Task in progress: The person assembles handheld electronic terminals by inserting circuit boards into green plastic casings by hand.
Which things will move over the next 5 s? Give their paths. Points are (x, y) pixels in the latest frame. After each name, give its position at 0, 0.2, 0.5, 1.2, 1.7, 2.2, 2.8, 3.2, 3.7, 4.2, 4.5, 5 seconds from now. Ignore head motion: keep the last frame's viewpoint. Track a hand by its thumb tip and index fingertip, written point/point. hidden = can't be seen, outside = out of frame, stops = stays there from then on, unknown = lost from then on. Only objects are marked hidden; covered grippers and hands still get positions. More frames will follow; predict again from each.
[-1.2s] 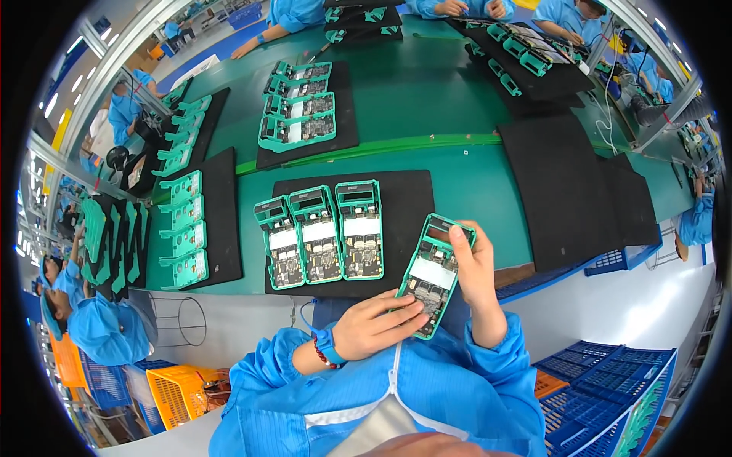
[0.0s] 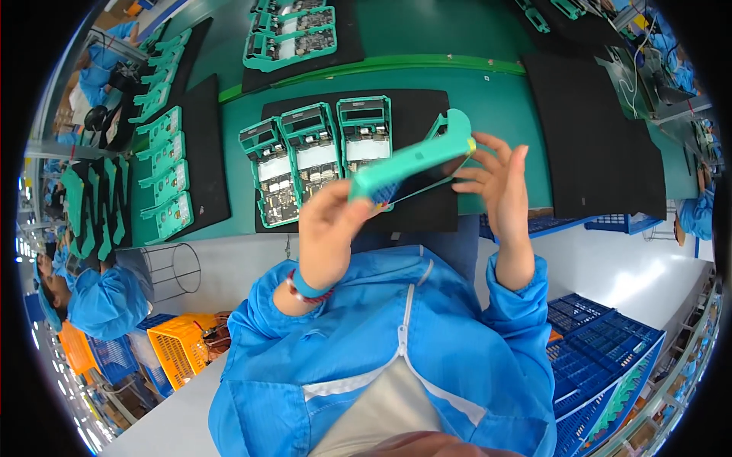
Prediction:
green handheld terminal: (414, 162) (412, 167) (447, 146) (445, 136) (433, 126) (463, 137) (476, 139) (424, 154) (421, 158) (442, 140) (417, 160) (416, 158)
left hand: (364, 201)/(370, 184) (343, 174)/(357, 175) (417, 211)/(418, 185) (431, 202)/(439, 181) (433, 178)/(430, 155) (444, 164)/(451, 143) (465, 170)/(467, 155) (387, 171)/(401, 148) (375, 167)/(397, 149) (440, 215)/(462, 198) (287, 178)/(265, 151) (285, 173)/(261, 156)
right hand: (528, 145)/(472, 135) (488, 159)/(470, 155) (506, 145)/(484, 132) (458, 127)/(455, 116) (466, 155)/(460, 117) (489, 136)/(481, 108) (490, 145)/(483, 112) (415, 180)/(437, 121) (410, 191)/(440, 124) (465, 175)/(474, 148) (440, 183)/(458, 152) (425, 201)/(458, 157)

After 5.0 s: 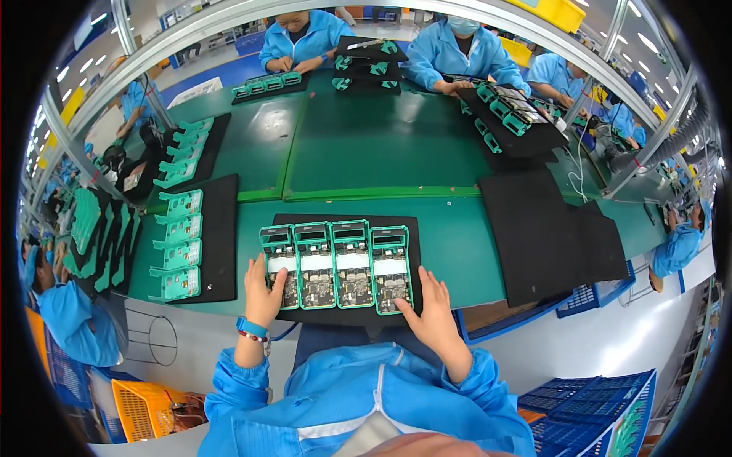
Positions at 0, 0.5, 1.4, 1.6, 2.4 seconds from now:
green handheld terminal: (391, 270) (400, 267) (304, 123) (313, 104) (318, 98)
green handheld terminal: (280, 266) (288, 286) (259, 189) (275, 161) (287, 153)
green handheld terminal: (316, 265) (326, 277) (274, 162) (287, 139) (296, 132)
green handheld terminal: (353, 264) (364, 270) (289, 140) (301, 119) (305, 115)
black foam mat: (345, 271) (339, 277) (287, 163) (298, 138) (304, 133)
left hand: (285, 273)/(265, 254) (279, 280)/(281, 264) (246, 194)/(246, 192) (256, 171)/(263, 189) (220, 245)/(216, 221)
right hand: (398, 304)/(425, 269) (423, 294)/(431, 262) (332, 232)/(325, 225) stops

